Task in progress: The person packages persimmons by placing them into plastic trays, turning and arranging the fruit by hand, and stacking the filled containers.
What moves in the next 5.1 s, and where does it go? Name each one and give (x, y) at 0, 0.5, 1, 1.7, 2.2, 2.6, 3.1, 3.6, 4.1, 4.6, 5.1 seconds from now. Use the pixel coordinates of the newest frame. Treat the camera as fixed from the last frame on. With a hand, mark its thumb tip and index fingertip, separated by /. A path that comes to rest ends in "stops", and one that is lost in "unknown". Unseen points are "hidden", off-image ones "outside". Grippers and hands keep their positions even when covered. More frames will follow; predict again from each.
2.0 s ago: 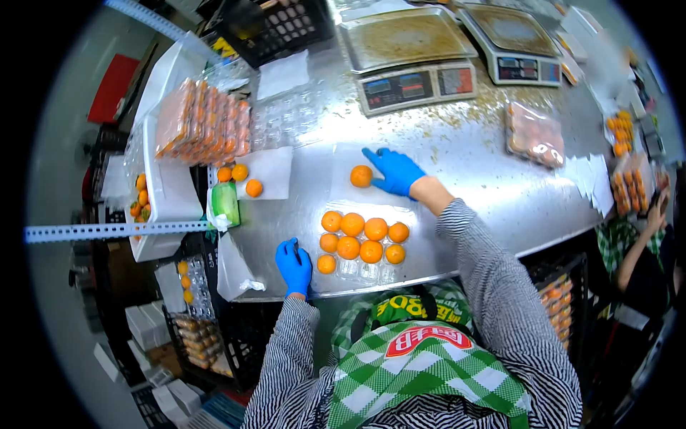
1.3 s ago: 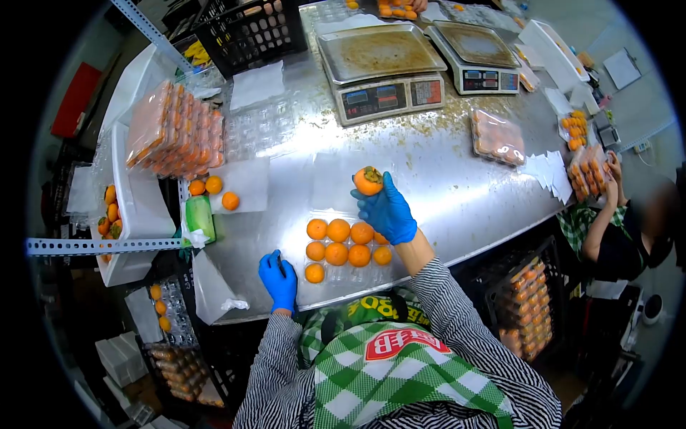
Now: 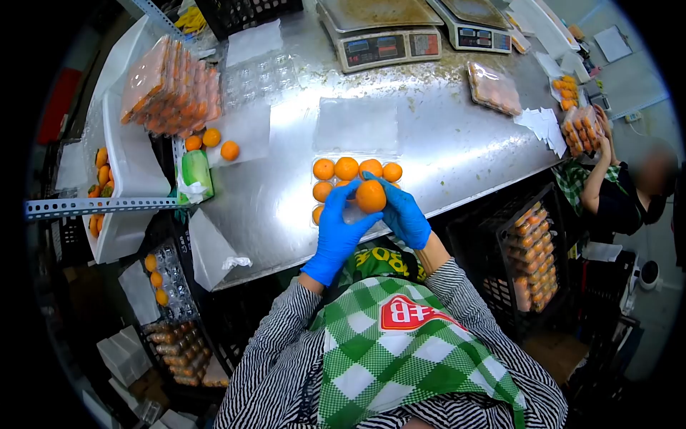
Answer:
orange persimmon: (371, 196) (367, 235) (366, 224) (343, 217) stops
stack of filled persimmon containers: (150, 80) (150, 80) (150, 80) (150, 80) (150, 80) (150, 80) (150, 80) (151, 81) (152, 69) (201, 50) (492, 110)
left hand: (379, 216)/(358, 185) (372, 251)/(357, 224) (325, 235)/(313, 218) (329, 224)/(314, 212) (329, 226)/(316, 212) (327, 225)/(313, 211) (158, 125)/(149, 123) (125, 92)/(131, 98) (127, 97)/(137, 92) (166, 67)/(168, 67) (484, 97)/(471, 86)
right hand: (385, 189)/(370, 171) (372, 239)/(368, 216) (373, 232)/(365, 216) (343, 231)/(343, 206) (342, 230)/(350, 207) (342, 228)/(351, 206) (333, 156)/(332, 141) (171, 60)/(185, 66) (155, 62)/(173, 62) (231, 46)/(237, 48) (508, 144)/(495, 128)

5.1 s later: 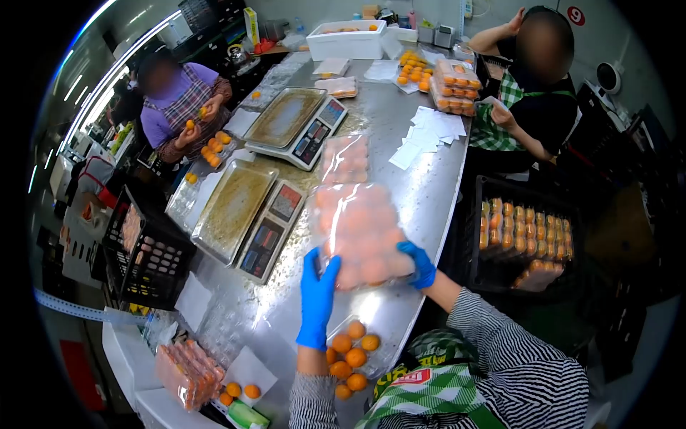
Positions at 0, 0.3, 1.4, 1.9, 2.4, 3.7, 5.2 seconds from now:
stack of filled persimmon containers: (359, 236) (414, 180) (419, 140) (434, 145) (448, 150) stops
stack of filled persimmon containers: (182, 375) (182, 375) (182, 375) (182, 375) (177, 377) (193, 377) (402, 124)
left hand: (335, 260)/(323, 249) (373, 239)/(357, 229) (319, 311)/(314, 307) (231, 409)/(234, 406) (168, 402)/(174, 406) (183, 402)/(190, 394) (354, 251)/(354, 253)
right hand: (397, 244)/(380, 236) (443, 185)/(431, 179) (431, 147)/(447, 133) (372, 293)/(362, 278) (252, 387)/(243, 373) (203, 378)/(203, 369) (419, 124)/(411, 123)

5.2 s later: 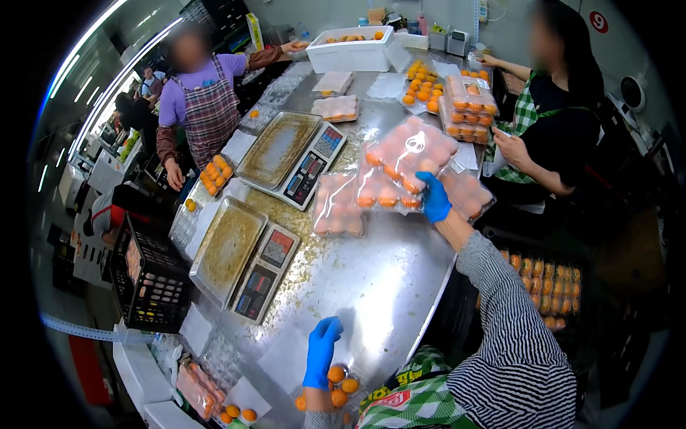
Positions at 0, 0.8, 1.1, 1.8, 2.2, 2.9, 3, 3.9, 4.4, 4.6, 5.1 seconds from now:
stack of filled persimmon containers: (403, 163) (399, 142) (398, 145) (382, 147) (378, 162) stops
closed clear container of persimmons: (338, 205) (338, 205) (338, 205) (338, 205) (339, 205) (328, 296) (328, 297) (332, 296) (305, 317) stops
left hand: (336, 323)/(338, 320) (326, 334)/(331, 333) (330, 337)/(335, 336) (329, 343)/(333, 342) (330, 348)/(335, 347) (321, 378)/(327, 372) (303, 389)/(310, 382) (183, 401)/(191, 393) (194, 396)/(199, 404) (189, 395)/(195, 400) (189, 392)/(192, 395)
right hand: (418, 175)/(410, 170) (394, 143)/(392, 142) (392, 147)/(400, 146) (387, 153)/(407, 145) (344, 223)/(363, 204) (343, 316)/(351, 288) (343, 317)/(348, 292) (337, 319)/(350, 300) (306, 337)/(312, 313) (235, 357)/(230, 341) (201, 399)/(207, 381)

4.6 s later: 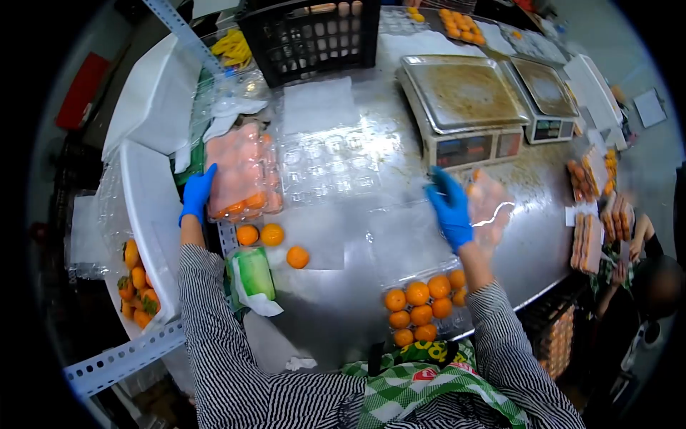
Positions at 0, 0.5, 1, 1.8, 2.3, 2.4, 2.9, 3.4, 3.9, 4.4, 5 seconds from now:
stack of filled persimmon containers: (242, 172) (240, 171) (245, 166) (244, 163) (400, 132) (453, 135) (592, 152) (596, 160) (600, 165) stops
left hand: (214, 166)/(207, 178) (220, 164)/(211, 169) (224, 164)/(228, 161) (215, 156)/(234, 158) (393, 136)/(391, 134) (476, 138)/(466, 130) (613, 154)/(606, 154) (611, 153)/(606, 156) (615, 159)/(609, 160) (613, 157)/(604, 156) (541, 206)/(537, 207)
right hand: (426, 191)/(433, 169) (246, 187)/(275, 171) (254, 181)/(270, 174) (264, 169)/(280, 164) (468, 171)/(451, 174) (511, 178)/(497, 178) (615, 194)/(611, 194) (615, 190)/(611, 189) (618, 191)/(616, 191) (620, 195)/(615, 194) (528, 283)/(532, 272)

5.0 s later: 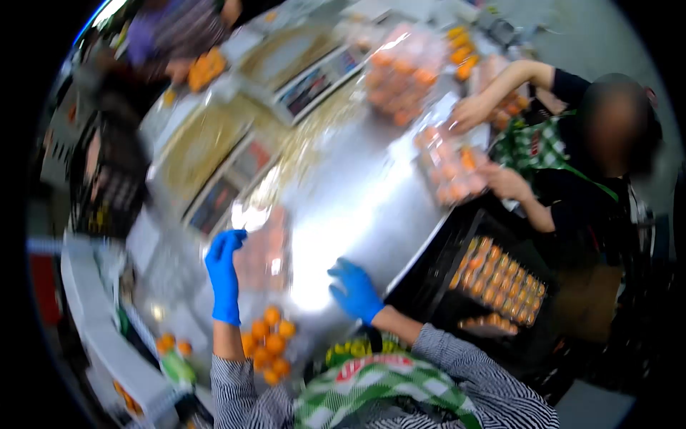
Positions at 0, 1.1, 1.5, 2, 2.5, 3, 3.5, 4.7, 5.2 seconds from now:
orange persimmon: (184, 347) (184, 347) (184, 347) (184, 347) (184, 345) (226, 374) (269, 383) (269, 380) (288, 393)
left hand: (233, 237)/(240, 233) (251, 377)/(252, 373) (252, 375)/(256, 374) (194, 357)/(180, 354) (190, 345)/(176, 340) (218, 378)/(228, 366) (256, 385)/(265, 375) (259, 388)/(259, 376) (274, 390)/(288, 389)
right hand: (333, 285)/(331, 271) (311, 335)/(304, 323) (308, 348)/(300, 332) (306, 350)/(302, 332) (304, 354)/(302, 338) (304, 351)/(301, 336) (274, 397)/(262, 372) (273, 391)/(272, 371) (290, 406)/(278, 386)

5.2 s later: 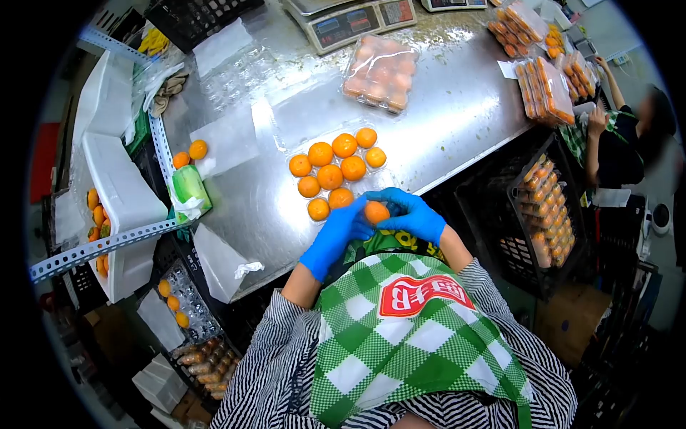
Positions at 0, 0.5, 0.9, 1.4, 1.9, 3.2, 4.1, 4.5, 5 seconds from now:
orange persimmon: (376, 212) (385, 180) (383, 181) (383, 181) (383, 181) (383, 181) (382, 167) (293, 156) (230, 148)
orange persimmon: (181, 160) (181, 160) (181, 160) (181, 156) (178, 147) (343, 184) (235, 188) (236, 177) (204, 168)
left hand: (363, 202)/(372, 212) (267, 189)/(278, 187) (212, 159)/(196, 153) (186, 156)/(180, 155) (177, 156)/(172, 145) (355, 200)/(331, 174) (223, 197)/(241, 185) (221, 182)/(249, 169) (210, 171)/(204, 159)
right hand: (380, 227)/(371, 196) (375, 195)/(387, 169) (376, 194)/(389, 168) (394, 187)/(404, 167) (409, 172)/(408, 166) (403, 178)/(407, 163) (388, 167)/(383, 174) (300, 149)/(290, 154) (230, 164)/(228, 130)

